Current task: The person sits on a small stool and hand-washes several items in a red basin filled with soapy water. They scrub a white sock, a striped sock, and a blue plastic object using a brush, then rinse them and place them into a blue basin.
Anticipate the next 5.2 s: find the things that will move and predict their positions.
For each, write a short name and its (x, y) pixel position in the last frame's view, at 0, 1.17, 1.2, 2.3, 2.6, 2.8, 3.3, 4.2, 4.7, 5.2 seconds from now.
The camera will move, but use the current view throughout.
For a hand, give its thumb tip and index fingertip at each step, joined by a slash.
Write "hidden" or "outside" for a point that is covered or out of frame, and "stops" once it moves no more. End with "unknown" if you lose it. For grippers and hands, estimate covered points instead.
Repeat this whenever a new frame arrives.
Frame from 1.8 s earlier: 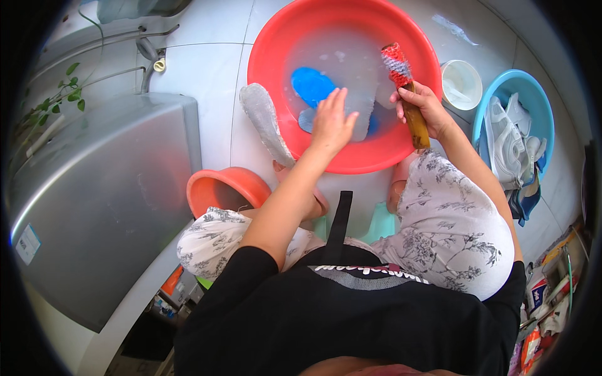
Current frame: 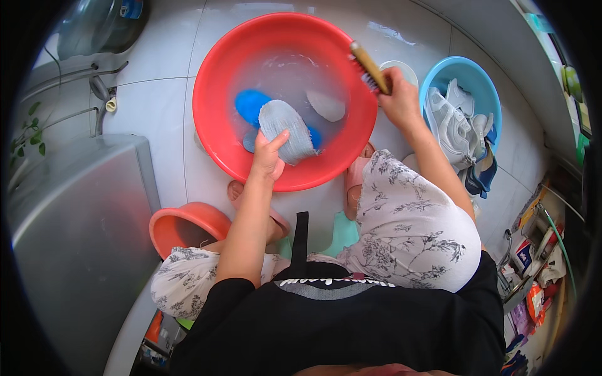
wooden scrub brush with red head: (370, 69) (334, 124) (332, 127) (332, 131) (332, 131) (332, 131) (332, 131) (332, 131) (332, 131) (309, 127)
grey insole with striped underside: (286, 132) (268, 150) (267, 151) (292, 140) (294, 138) (293, 137) (311, 126) (311, 108) (296, 111) (250, 135)
small white plastic scoop: (396, 93) (396, 93) (396, 93) (389, 97) (387, 98) (392, 94) (403, 88) (312, 112) (406, 78) hidden
left hand: (288, 131)/(282, 114) (265, 131)/(272, 126) (263, 131)/(272, 127) (294, 139)/(295, 122) (296, 138)/(296, 120) (296, 141)/(296, 116) (307, 128)/(308, 104) (270, 88)/(312, 82) (251, 95)/(297, 82) (198, 136)/(240, 105)
right hand: (382, 88)/(385, 75) (351, 132)/(332, 106) (347, 133)/(328, 110) (396, 98)/(396, 100) (396, 97)/(394, 96) (408, 92)/(405, 92) (422, 91)/(419, 90) (358, 113)/(344, 104) (426, 88)/(425, 84) (339, 128)/(322, 117)

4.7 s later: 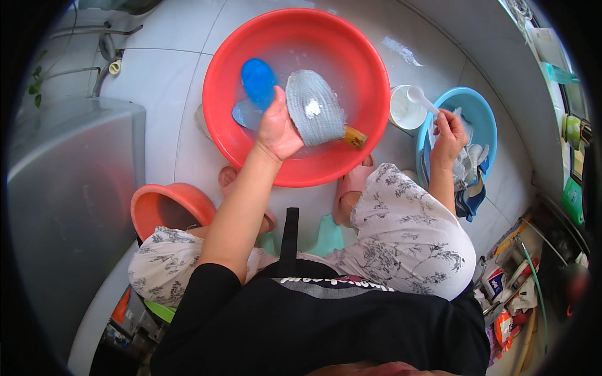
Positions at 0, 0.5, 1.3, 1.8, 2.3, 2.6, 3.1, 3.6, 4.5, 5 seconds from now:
wooden scrub brush with red head: (350, 135) (325, 124) (258, 179) (314, 163) (311, 132) (328, 117) (281, 136) stops
grey insole with striped underside: (315, 108) (266, 122) (216, 164) (279, 149) (258, 158) (239, 160) (226, 166) (223, 153) (250, 164) (247, 150)
grey insole with striped underside: (334, 106) (334, 106) (334, 106) hidden hidden hidden hidden (331, 119) (314, 152) (268, 196)
left hand: (275, 82)/(320, 81) (211, 112)/(262, 90) (144, 157)/(165, 131) (223, 122)/(268, 96) (190, 146)/(246, 97) (169, 156)/(209, 101) (164, 161)/(204, 109) (164, 155)/(209, 99) (188, 154)/(228, 117) (197, 144)/(239, 113)
right hand: (435, 112)/(434, 108) (345, 134)/(330, 120) (333, 138)/(313, 95) (321, 164)/(342, 109) (318, 160)/(337, 106) (332, 142)/(340, 107) (311, 124)/(319, 116) (339, 108)/(343, 99) (377, 106)/(358, 106) (296, 156)/(279, 158)

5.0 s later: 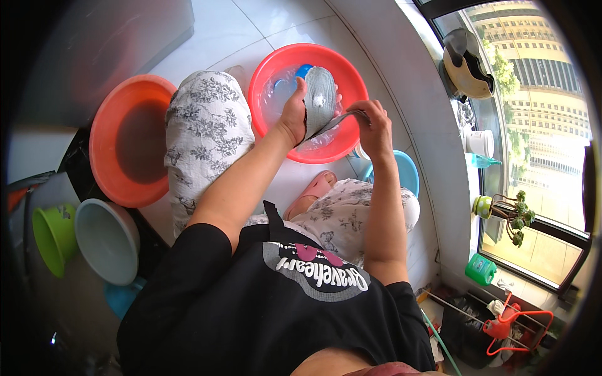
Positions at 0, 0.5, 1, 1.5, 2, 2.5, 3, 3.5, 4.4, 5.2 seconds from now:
grey insole with striped underside: (319, 102) (329, 113) (319, 106) (322, 104) (314, 95) (324, 73) (333, 81) (351, 87) hidden (323, 112)
grey insole with striped underside: (339, 120) (333, 121) (323, 122) (325, 115) (325, 99) (334, 71) (342, 80) (357, 90) hidden (324, 116)
left hand: (297, 76)/(332, 83) (321, 83)/(345, 89) (312, 76)/(336, 81) (314, 74)/(339, 80) (321, 73)/(328, 69) (321, 36)/(326, 27) (334, 63)/(336, 52) (347, 66)/(360, 79) (326, 79)/(341, 89) (329, 88)/(338, 97)
right hand: (354, 115)/(352, 108) (335, 88)/(344, 70) (327, 91)/(341, 70) (326, 87)/(340, 65) (328, 100)/(327, 97) (349, 100)/(339, 96) (357, 95)/(354, 99) (353, 86)/(359, 86) (328, 81)/(341, 76) (339, 87)/(347, 86)

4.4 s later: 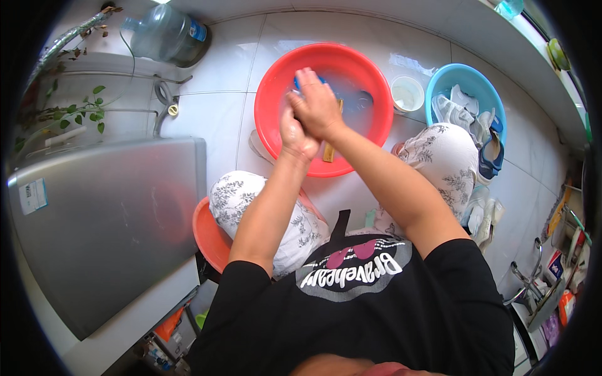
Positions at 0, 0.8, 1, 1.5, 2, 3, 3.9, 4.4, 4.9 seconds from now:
grey insole with striped underside: hidden (318, 118) (300, 124) (289, 124) (282, 127) (318, 107) (325, 102) (304, 119) (318, 111)
grey insole with striped underside: hidden (320, 122) (304, 120) (291, 119) (284, 122) (321, 102) (325, 95) (306, 123) (319, 112)
left hand: (285, 100)/(307, 88) (296, 101)/(316, 94) (273, 109)/(298, 100) (265, 100)/(294, 86) (258, 102)/(287, 88) (296, 99)/(312, 90) (290, 86)/(301, 82) (295, 94)/(309, 99) (289, 95)/(313, 92)
right hand: (284, 103)/(293, 80) (305, 89)/(314, 74) (277, 119)/(279, 96) (287, 118)/(299, 80) (292, 112)/(297, 101) (322, 81)/(329, 81) (349, 87)/(347, 76) (300, 104)/(308, 99) (296, 93)/(317, 99)

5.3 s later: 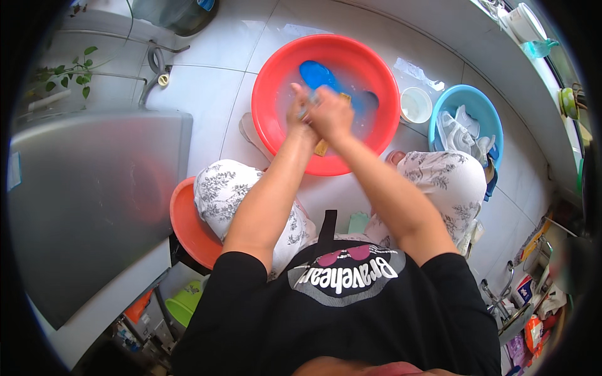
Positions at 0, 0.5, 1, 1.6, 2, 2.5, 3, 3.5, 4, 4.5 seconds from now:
grey insole with striped underside: (309, 105) (315, 111) (290, 116) (301, 107) (296, 109) (330, 120) (324, 116) (281, 128) (319, 122) (304, 129)
grey insole with striped underside: (310, 102) (317, 108) (290, 116) (280, 123) (276, 128) (334, 125) (327, 121) (279, 126) (322, 125) (307, 131)
left hand: (290, 84)/(310, 95) (296, 88)/(306, 105) (284, 88)/(299, 98) (280, 90)/(295, 102) (283, 95)/(300, 105) (299, 85)/(313, 107) (290, 80)/(304, 100) (290, 92)/(307, 107) (296, 95)/(320, 103) (293, 96)/(319, 103)
right hand: (298, 98)/(316, 103) (307, 91)/(322, 99) (291, 100)/(306, 104) (299, 93)/(314, 103) (290, 100)/(305, 107) (337, 72)/(338, 90) (337, 71)/(344, 82) (283, 104)/(300, 103) (314, 90)/(326, 98) (302, 95)/(316, 101)

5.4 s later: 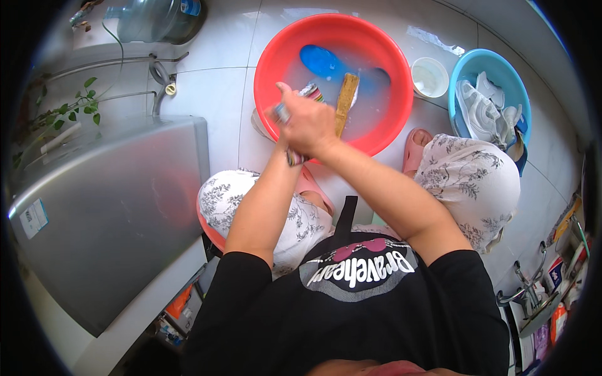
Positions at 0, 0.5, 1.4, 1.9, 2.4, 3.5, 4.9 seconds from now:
grey insole with striped underside: (301, 103) (342, 88) (327, 60) (290, 65) (310, 78) (305, 82) (324, 96)
grey insole with striped underside: (293, 127) (342, 106) (374, 85) (348, 80) (336, 95) (306, 87) (324, 103)
left hand: (278, 94)/(310, 89) (276, 77)/(321, 67) (297, 81)/(320, 63) (294, 77)/(288, 65) (295, 87)/(313, 68) (273, 72)/(295, 65) (285, 67)/(276, 78)
right hand: (285, 96)/(307, 97) (387, 47)/(372, 57) (416, 47)/(378, 45) (384, 37)/(368, 52) (356, 59)/(328, 66) (348, 116)/(322, 92) (346, 118)/(346, 104)

